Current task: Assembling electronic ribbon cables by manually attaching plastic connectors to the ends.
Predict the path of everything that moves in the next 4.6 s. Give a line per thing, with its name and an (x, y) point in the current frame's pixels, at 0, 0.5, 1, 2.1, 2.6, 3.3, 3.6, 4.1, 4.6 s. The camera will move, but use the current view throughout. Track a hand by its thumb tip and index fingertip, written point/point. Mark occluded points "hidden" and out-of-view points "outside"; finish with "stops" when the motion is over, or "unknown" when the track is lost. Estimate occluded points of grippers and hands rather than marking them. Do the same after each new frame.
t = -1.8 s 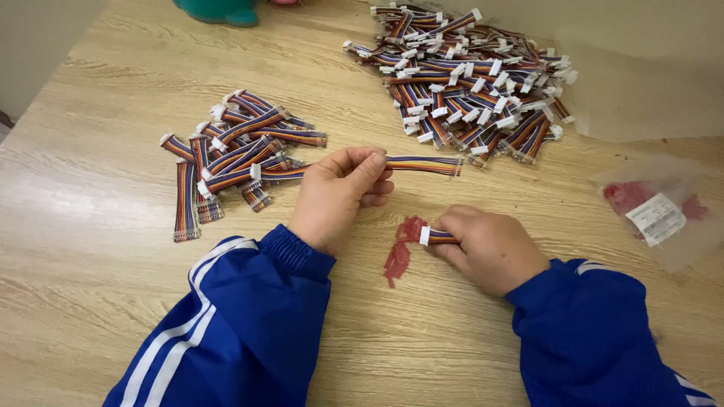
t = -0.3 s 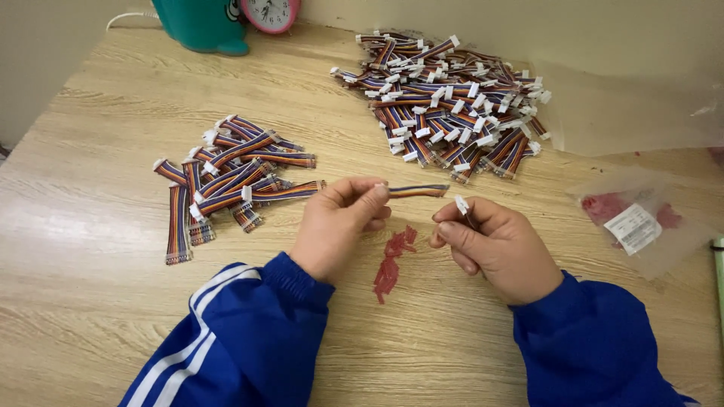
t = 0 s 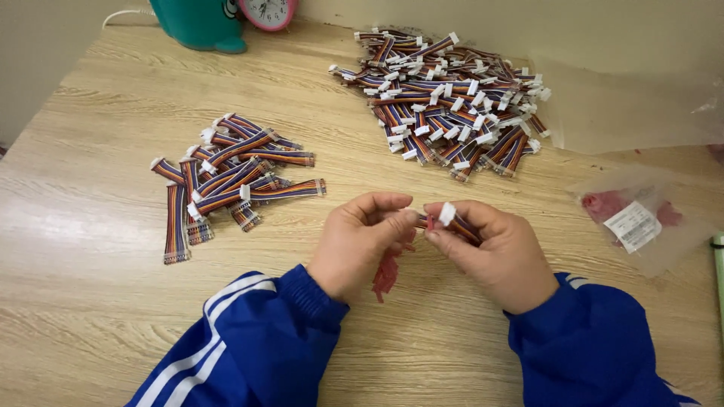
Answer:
multicolour ribbon cable with white connector: (420, 220) (424, 218) (430, 232) (444, 238) (425, 197) (309, 166) (257, 152) stops
multicolour ribbon cable with white connector: (465, 228) (458, 232) (462, 238) (465, 248) (489, 206) (476, 176) (548, 170) (474, 197) (529, 168)
multicolour ribbon cable with white connector: hidden hidden hidden hidden hidden hidden (491, 185) (419, 256) (461, 211)
small red plastic clip: (430, 224) (429, 227) (428, 230) (435, 239) hidden hidden hidden hidden hidden
left hand: (421, 217)/(412, 206) (426, 224)/(421, 213) (421, 226)/(420, 222) (432, 243)/(431, 240) (398, 198)/(402, 191) (284, 134)/(283, 109) (388, 190)/(392, 161) (430, 229)/(437, 209) (421, 217)/(437, 238)
right hand: (429, 236)/(428, 211) (433, 234)/(427, 209) (434, 239)/(432, 210) (446, 249)/(456, 256) (464, 208)/(461, 205) (461, 186)/(469, 173) (514, 174)/(519, 178) (442, 209)/(435, 199) (497, 163)/(504, 172)

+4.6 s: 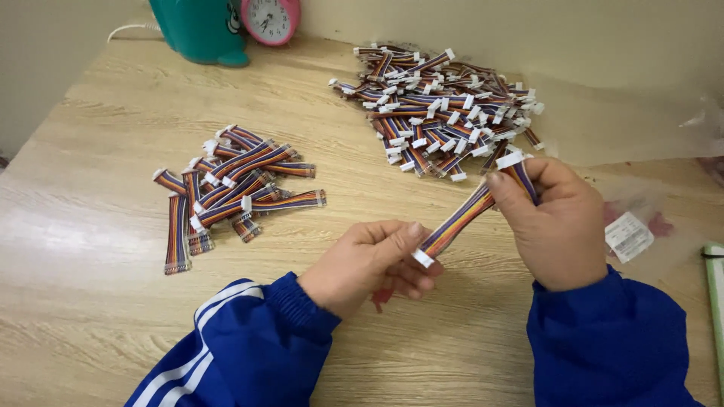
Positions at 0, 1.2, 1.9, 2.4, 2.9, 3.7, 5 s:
multicolour ribbon cable with white connector: (524, 181) (429, 250) (457, 220) (459, 223) (459, 229) (449, 241) (458, 246)
multicolour ribbon cable with white connector: (458, 223) (398, 157) (410, 181) (419, 213) (415, 221) (415, 228) (427, 240)
left hand: (420, 228)/(435, 249) (359, 177)/(350, 171) (375, 196)/(368, 186) (394, 212)/(388, 201) (408, 225)/(405, 210) (417, 233)/(411, 225) (418, 240)/(415, 234)
right hand: (492, 176)/(500, 185) (405, 264)/(413, 253) (426, 233)/(422, 219) (428, 235)/(422, 224) (425, 238)/(425, 216) (419, 240)/(418, 225) (422, 243)/(424, 226)

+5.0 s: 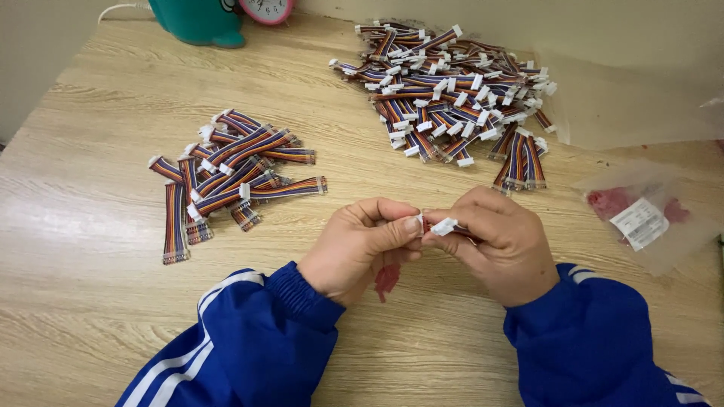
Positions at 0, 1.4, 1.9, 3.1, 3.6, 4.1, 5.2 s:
multicolour ribbon cable with white connector: (464, 232) (468, 233) (450, 244) (447, 252) (528, 173) (453, 230) (474, 160)
multicolour ribbon cable with white connector: (431, 226) (438, 228) (439, 238) (446, 247) (457, 218) (454, 211) (264, 169)
small red plastic clip: (425, 225) (417, 223) (424, 235) hidden (405, 214) hidden hidden
left hand: (421, 226)/(419, 220) (409, 224)/(409, 221) (416, 234)/(412, 231) (429, 250)/(424, 244) (398, 216)/(404, 200) (407, 220)/(411, 210) (261, 134)/(256, 108)
right hand: (426, 229)/(428, 211) (448, 240)/(452, 240) (444, 244)/(462, 258) (448, 257)/(456, 269) (521, 175)/(514, 201) (443, 240)/(442, 239) (458, 171)/(467, 147)

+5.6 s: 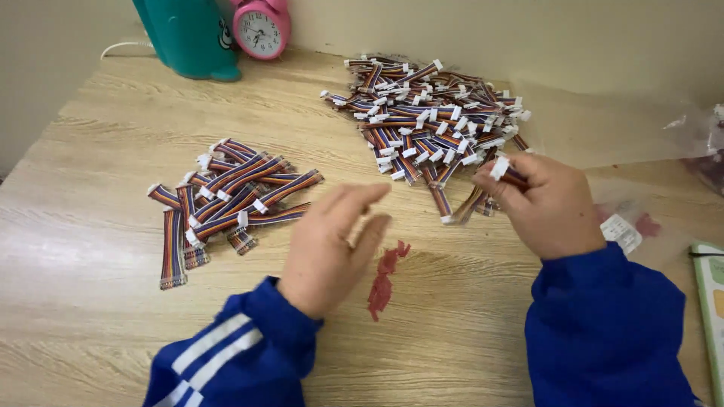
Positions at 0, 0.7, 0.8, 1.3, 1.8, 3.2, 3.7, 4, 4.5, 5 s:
multicolour ribbon cable with white connector: (515, 179) (433, 238) (430, 240) (424, 241) (489, 209) (458, 237) (432, 257) (440, 248) (444, 253) (442, 255)
multicolour ribbon cable with white connector: (468, 205) (371, 209) (369, 208) (377, 213) (399, 238) (431, 269) (416, 240) (424, 233) (424, 238) (420, 241)
small red plastic clip: hidden hidden hidden hidden hidden (416, 226) (401, 236) (407, 233) (408, 238) (409, 240)
left hand: (386, 216)/(387, 189) (343, 192)/(338, 165) (337, 186)/(335, 166) (343, 192)/(343, 175) (375, 215)/(375, 197) (396, 226)/(412, 228) (395, 225)/(396, 217) (397, 232)/(399, 217) (396, 235)/(394, 229) (400, 241)/(394, 233)
right hand: (478, 180)/(483, 174) (420, 250)/(416, 240) (411, 257)/(410, 243) (415, 253)/(422, 244) (457, 218)/(444, 217) (424, 253)/(421, 222) (423, 262)/(404, 223) (414, 244)/(410, 218) (414, 249)/(408, 225) (429, 247)/(408, 230)

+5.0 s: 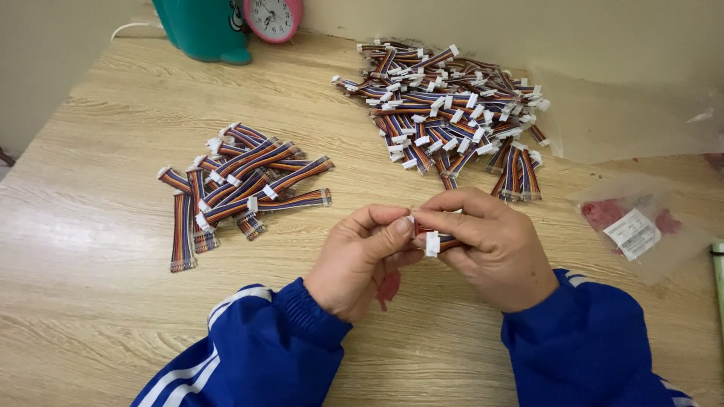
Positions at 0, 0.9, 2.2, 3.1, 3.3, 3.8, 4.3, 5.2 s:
multicolour ribbon cable with white connector: (450, 242) (445, 243) (451, 237) (433, 238) (418, 273) (495, 217) (544, 181) (502, 213)
multicolour ribbon cable with white connector: (428, 228) (423, 230) (423, 232) (418, 231) (316, 167) (275, 181) stops
left hand: (408, 227)/(401, 219) (406, 226)/(404, 216) (411, 232)/(411, 226) (419, 233)/(417, 219) (298, 166)/(294, 151) (198, 109)/(203, 88) (408, 216)/(419, 201) (396, 207)/(393, 202)
right hand: (437, 234)/(416, 215) (454, 243)/(415, 214) (438, 239)/(450, 243) (431, 230)/(430, 235) (398, 280)/(403, 279) (610, 269)/(611, 234) (513, 180)/(543, 201) (469, 218)/(466, 234)

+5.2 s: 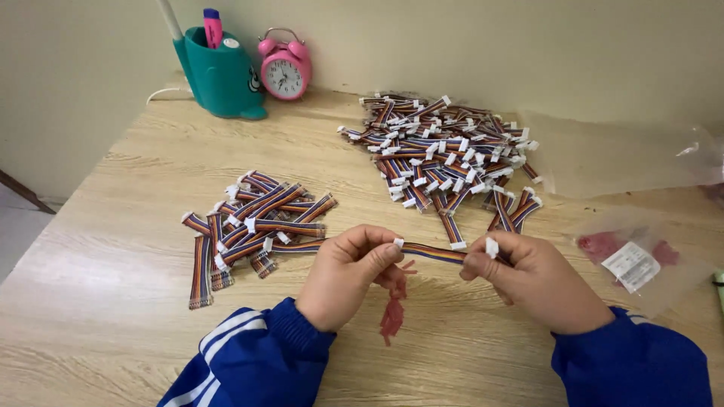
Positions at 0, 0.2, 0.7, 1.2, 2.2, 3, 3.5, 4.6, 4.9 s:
multicolour ribbon cable with white connector: (498, 253) (499, 242) (497, 244) (461, 259) (428, 266) (463, 253) (449, 278) (444, 295) (444, 296)
multicolour ribbon cable with white connector: (433, 252) (430, 244) (430, 251) (406, 211) (408, 224) (410, 239) (413, 257) (460, 263) (462, 262)
small red plastic clip: hidden hidden hidden hidden hidden (426, 258) hidden (416, 268) (418, 267)
left hand: (398, 250)/(395, 245) (393, 246)/(400, 237) (395, 251)/(394, 239) (365, 221)/(367, 213) (363, 222)/(366, 216) (379, 233)/(378, 226) (398, 252)/(399, 242) (409, 268)/(406, 264) (412, 266)/(415, 267)
right hand: (467, 258)/(466, 273) (470, 243)/(465, 254) (460, 253)/(460, 242) (433, 259)/(428, 250) (419, 279)/(421, 261) (430, 259)/(421, 253) (442, 278)/(417, 258) (437, 286)/(422, 241) (440, 288)/(424, 243)

